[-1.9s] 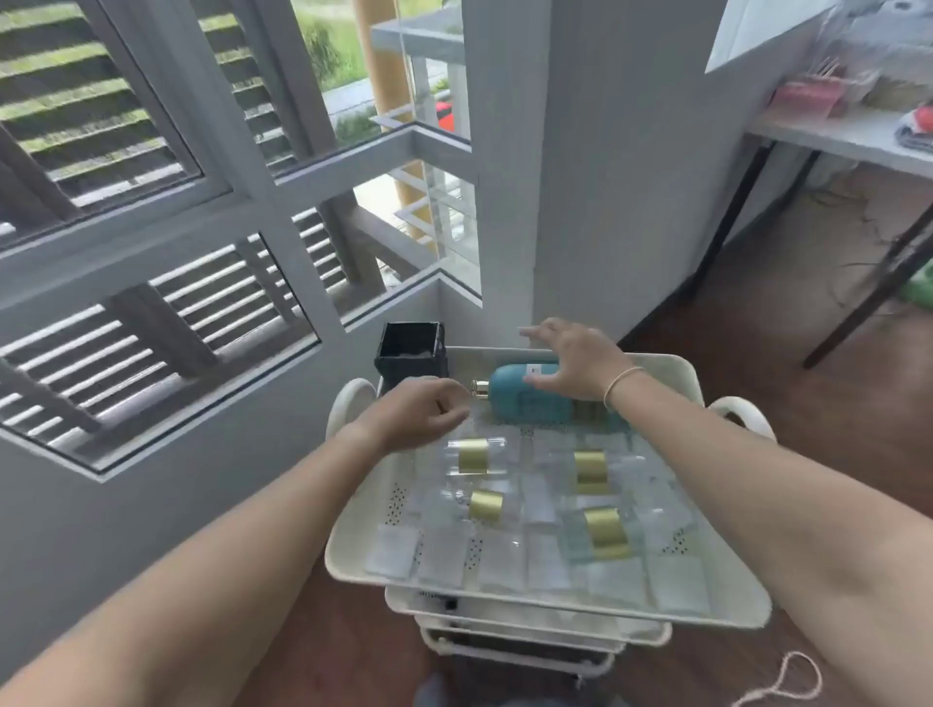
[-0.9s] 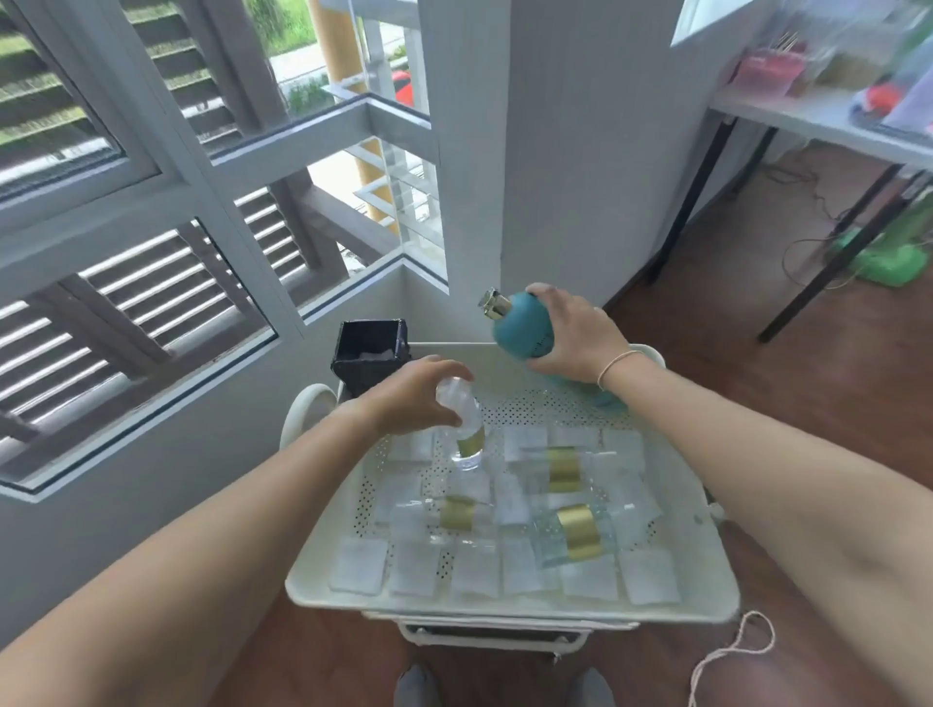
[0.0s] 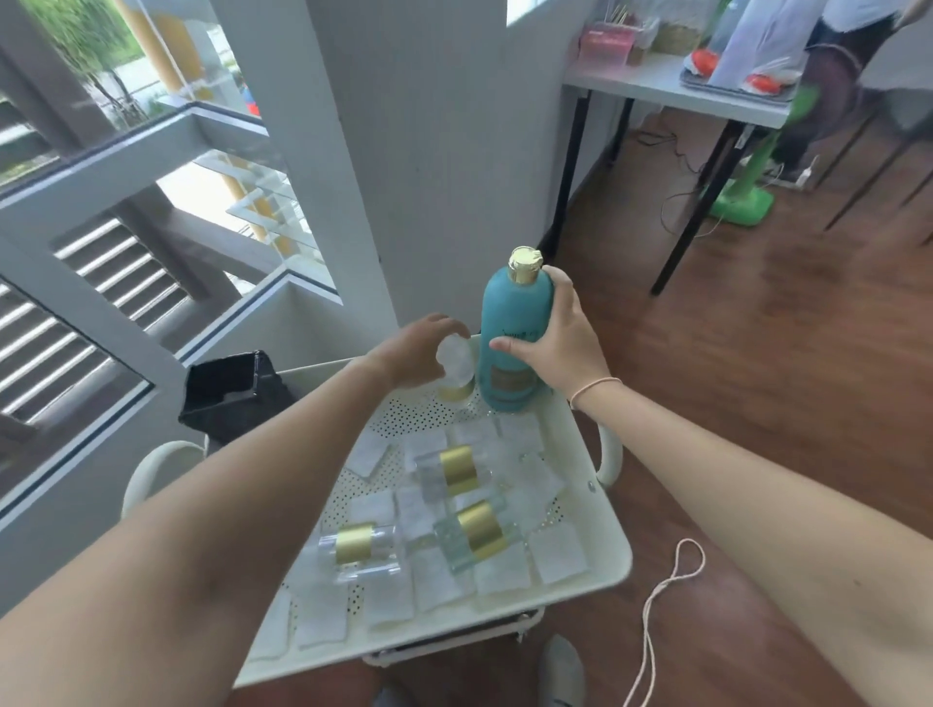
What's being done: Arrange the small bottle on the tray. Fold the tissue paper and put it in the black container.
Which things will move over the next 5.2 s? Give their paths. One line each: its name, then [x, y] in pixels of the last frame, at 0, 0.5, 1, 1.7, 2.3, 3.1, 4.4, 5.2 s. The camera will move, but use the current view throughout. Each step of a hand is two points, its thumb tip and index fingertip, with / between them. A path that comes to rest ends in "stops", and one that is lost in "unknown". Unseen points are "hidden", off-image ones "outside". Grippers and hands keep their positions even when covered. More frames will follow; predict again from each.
small clear bottle with gold label: [461, 468] [461, 468] [462, 468] [435, 453] [402, 392] [405, 383] [394, 376] [394, 376]
small clear bottle with gold label: [350, 545] [350, 545] [350, 545] [359, 528] [343, 388] [368, 386] stops
small greenish bottle with gold label: [485, 528] [485, 528] [485, 528] [485, 528] [485, 528] [485, 528] [430, 498] [310, 397]
left hand: [436, 365]/[465, 332] [440, 374]/[455, 323] [329, 531]/[343, 498] [316, 547]/[327, 518] [343, 386]/[355, 340] [371, 387]/[384, 345] [245, 408]/[235, 346] [241, 411]/[234, 345]
right hand: [491, 341]/[538, 271] [506, 337]/[566, 270] [482, 472]/[477, 429] [440, 439]/[424, 405] [408, 388]/[380, 362] [413, 370]/[389, 340] [430, 500]/[405, 454] [308, 392]/[281, 363]

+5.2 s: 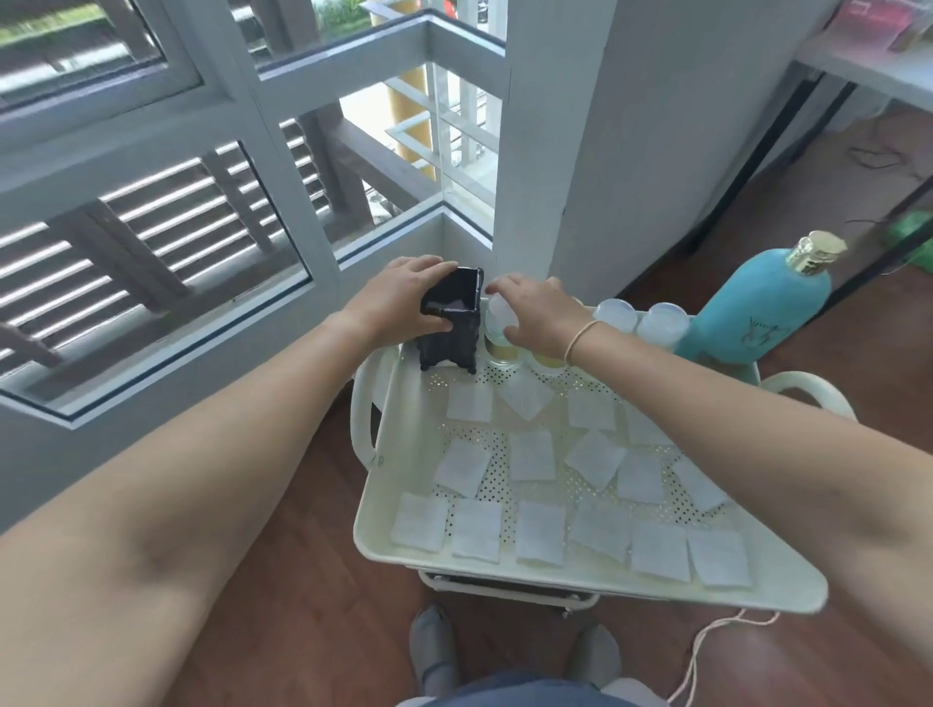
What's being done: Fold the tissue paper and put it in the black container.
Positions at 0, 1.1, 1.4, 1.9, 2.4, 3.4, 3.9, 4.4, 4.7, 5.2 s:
white tissue square: [469, 401] [469, 401] [469, 401] [479, 401] [476, 400] [491, 361] [450, 291] [453, 303] hidden hidden
white tissue square: [525, 394] [525, 394] [525, 394] [523, 396] [519, 397] [536, 377] [527, 342] [508, 314] [442, 289] [440, 301]
white tissue square: [462, 466] [472, 462] [473, 415] [479, 396] [477, 394] [491, 361] [450, 291] [453, 304] hidden hidden
white tissue square: [532, 455] [526, 453] [537, 413] [526, 392] [520, 396] [536, 376] [527, 342] [508, 314] [442, 289] [440, 301]
left hand: [449, 324]/[456, 260] [461, 470]/[461, 472] [468, 422]/[466, 427] [474, 392]/[471, 399] [470, 397]/[471, 406] [484, 357]/[481, 361] [449, 281]/[446, 277] [455, 280]/[458, 278] [421, 318]/[429, 252] [424, 320]/[432, 254]
right hand: [511, 324]/[490, 289] [534, 460]/[539, 458] [545, 419]/[548, 418] [536, 382]/[535, 386] [533, 384]/[532, 387] [546, 374]/[551, 379] [537, 336]/[544, 342] [516, 306]/[523, 307] [438, 276]/[446, 275] [438, 283]/[435, 286]

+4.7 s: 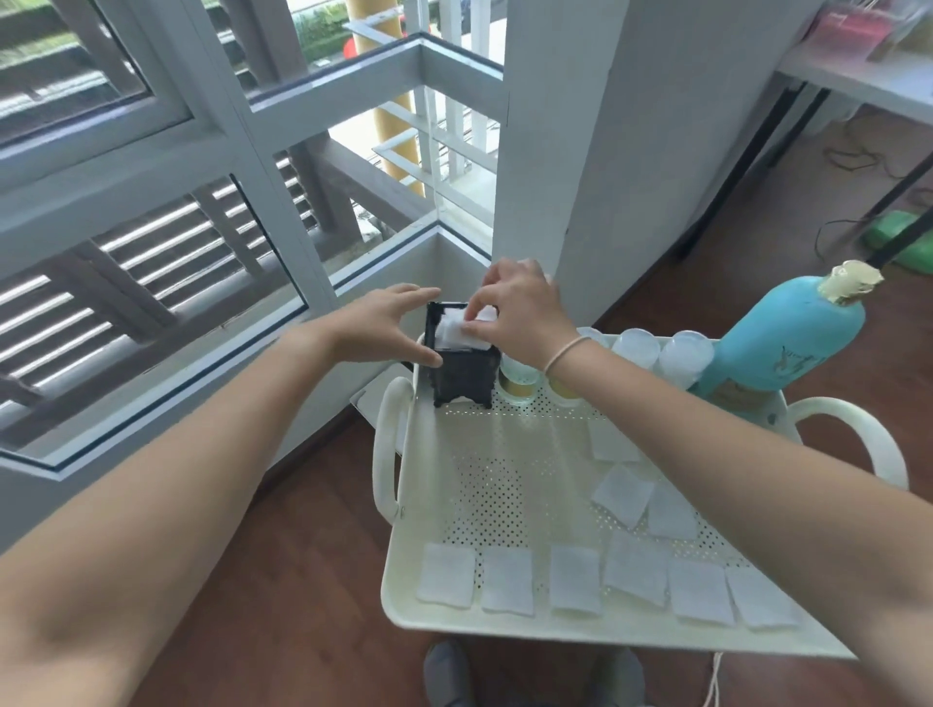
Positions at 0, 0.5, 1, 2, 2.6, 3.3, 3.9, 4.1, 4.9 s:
white tissue square: [612, 440] [612, 440] [612, 440] [612, 440] [623, 446] [614, 446] [575, 369] [495, 318] [474, 334]
white tissue square: [679, 452] [679, 452] [679, 452] [679, 452] [688, 457] [666, 453] [626, 412] [592, 379] [517, 330]
white tissue square: [622, 494] [622, 494] [622, 494] [635, 500] [639, 450] [628, 447] [591, 374] [506, 321] [476, 335]
white tissue square: [672, 512] [672, 512] [672, 512] [668, 510] [694, 459] [671, 453] [631, 413] [595, 380] [517, 330]
left hand: [441, 360]/[444, 288] [443, 361]/[446, 289] [442, 364]/[444, 290] [627, 497]/[630, 491] [630, 445]/[621, 445] [623, 449]/[612, 445] [584, 376]/[570, 373] [501, 323]/[485, 320] [475, 325]/[469, 325]
right hand: [457, 315]/[464, 313] [454, 320]/[451, 322] [471, 309]/[462, 314] [671, 515]/[670, 507] [699, 467]/[703, 464] [676, 456]/[674, 446] [639, 417]/[642, 414] [600, 381]/[604, 381] [519, 328]/[528, 323]

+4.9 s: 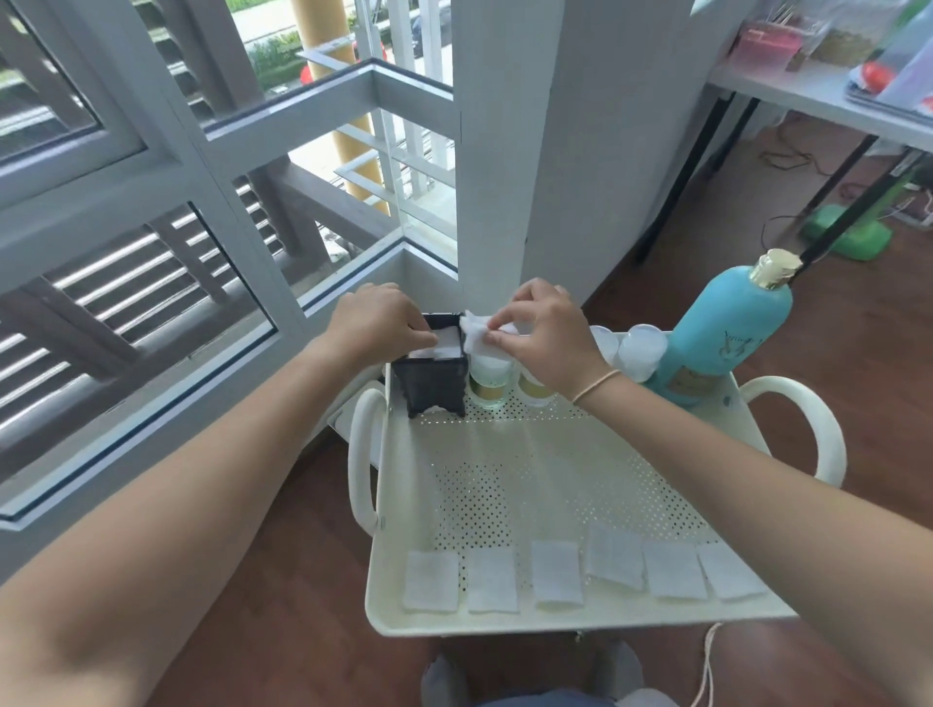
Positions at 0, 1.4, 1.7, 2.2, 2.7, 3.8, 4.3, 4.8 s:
white tissue square: [478, 334] [436, 345] hidden hidden hidden hidden hidden hidden
white tissue square: [478, 334] [436, 345] hidden hidden hidden hidden hidden hidden
white tissue square: [432, 580] [432, 580] [432, 580] [432, 580] [437, 586] [464, 453] [433, 340] [423, 346]
white tissue square: [491, 580] [491, 580] [496, 576] [468, 555] [438, 580] [465, 454] [433, 340] [423, 346]
white tissue square: [557, 573] [557, 573] [557, 573] [557, 573] [549, 575] [541, 456] [512, 374] [440, 332]
white tissue square: [615, 555] [615, 555] [598, 553] [602, 537] [549, 568] [542, 456] [512, 374] [440, 332]
left hand: [439, 332]/[434, 333] [496, 565]/[491, 545] [500, 571]/[498, 569] [476, 559]/[468, 556] [432, 578]/[426, 583] [468, 443]/[458, 439] [439, 319]/[433, 319] [408, 320]/[419, 305]
right hand: [480, 332]/[488, 327] [610, 554]/[612, 549] [604, 553]/[606, 546] [611, 536]/[615, 535] [551, 568]/[555, 564] [539, 453]/[546, 450] [510, 362]/[517, 364] [439, 320]/[447, 320]

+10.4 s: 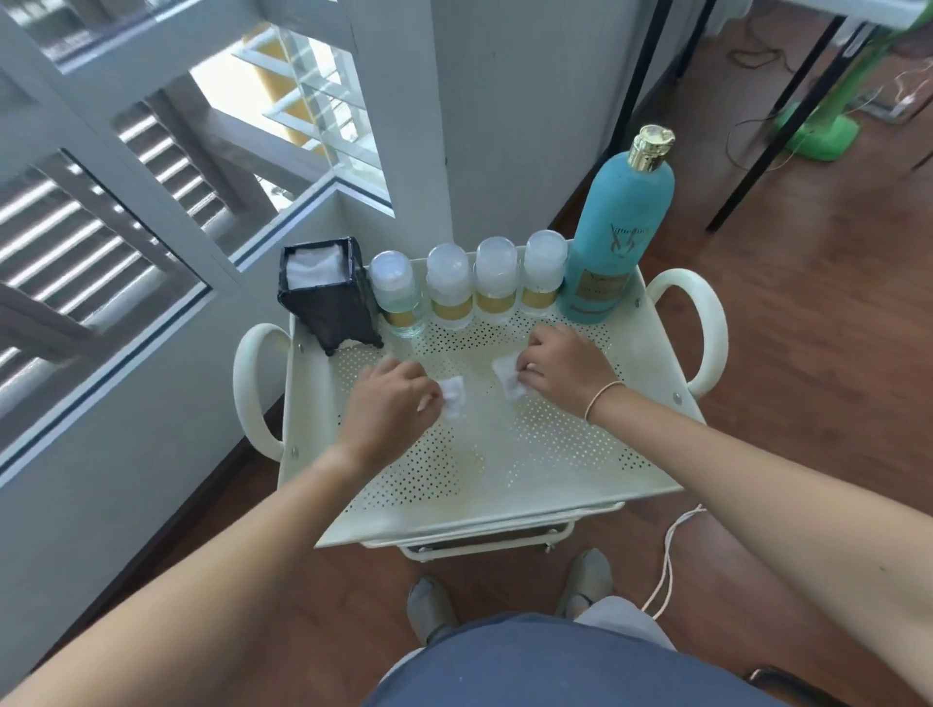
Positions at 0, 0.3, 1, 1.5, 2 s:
white tissue square: [512, 375] [455, 324] [364, 257] [295, 264] [304, 270]
white tissue square: [512, 375] [455, 324] [366, 257] [298, 264] [307, 271]
white tissue square: [448, 395] [355, 297] [329, 263] hidden hidden
white tissue square: [448, 395] [357, 297] [332, 264] hidden hidden
left hand: [439, 399]/[430, 403] [348, 296]/[344, 298] [318, 257]/[318, 263] [302, 297]/[290, 230] [305, 300]/[296, 235]
right hand: [520, 370]/[524, 369] [463, 322]/[469, 321] [374, 254]/[381, 258] [307, 244]/[308, 254] [320, 255]/[320, 260]

